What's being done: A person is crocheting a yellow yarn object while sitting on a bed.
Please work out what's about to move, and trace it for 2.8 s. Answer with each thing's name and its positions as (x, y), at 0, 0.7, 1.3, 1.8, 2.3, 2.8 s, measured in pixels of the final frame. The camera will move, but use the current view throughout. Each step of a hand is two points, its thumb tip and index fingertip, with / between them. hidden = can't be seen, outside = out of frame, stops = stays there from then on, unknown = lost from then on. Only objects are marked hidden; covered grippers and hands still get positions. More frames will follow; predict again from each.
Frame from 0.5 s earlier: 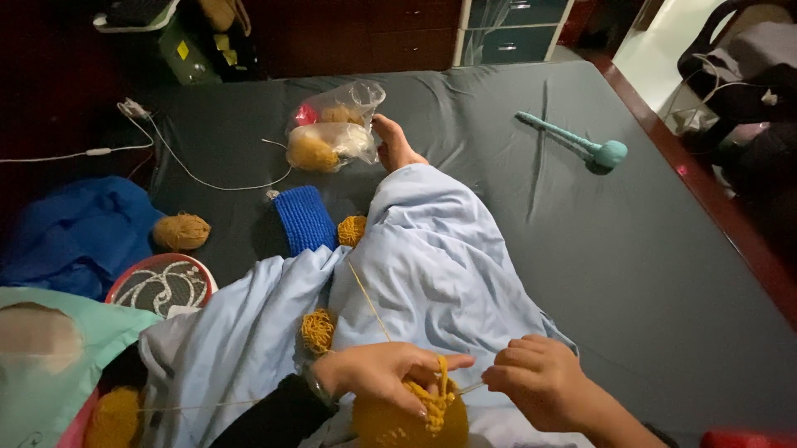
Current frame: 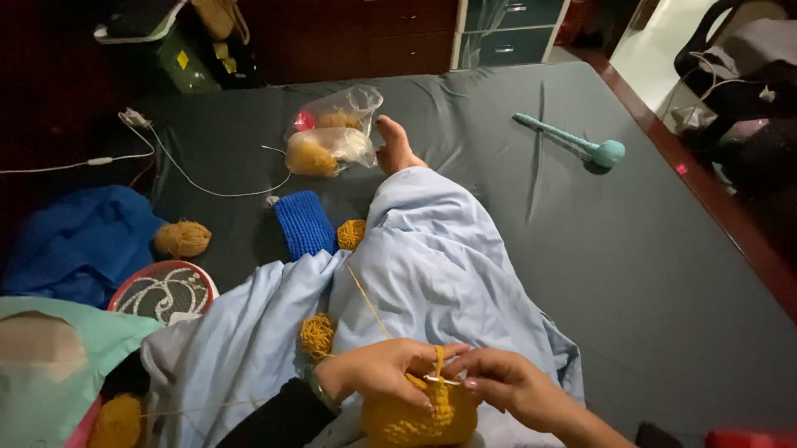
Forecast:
yellow crocheted piece: (420, 412) (426, 389) (430, 403) (421, 387) (419, 390) (431, 378)
metal crochet hook: (448, 382) (447, 364) (436, 362) (435, 379) (435, 372) (433, 352)
left hand: (426, 405)/(462, 372) (433, 376)/(440, 373) (439, 383)/(464, 329) (416, 383)/(417, 384) (426, 383)/(421, 381) (439, 373)/(422, 322)
right hand: (466, 381)/(450, 377) (465, 365)/(464, 368) (478, 370)/(444, 358) (473, 375)/(443, 375) (474, 381)/(439, 372) (449, 370)/(453, 370)

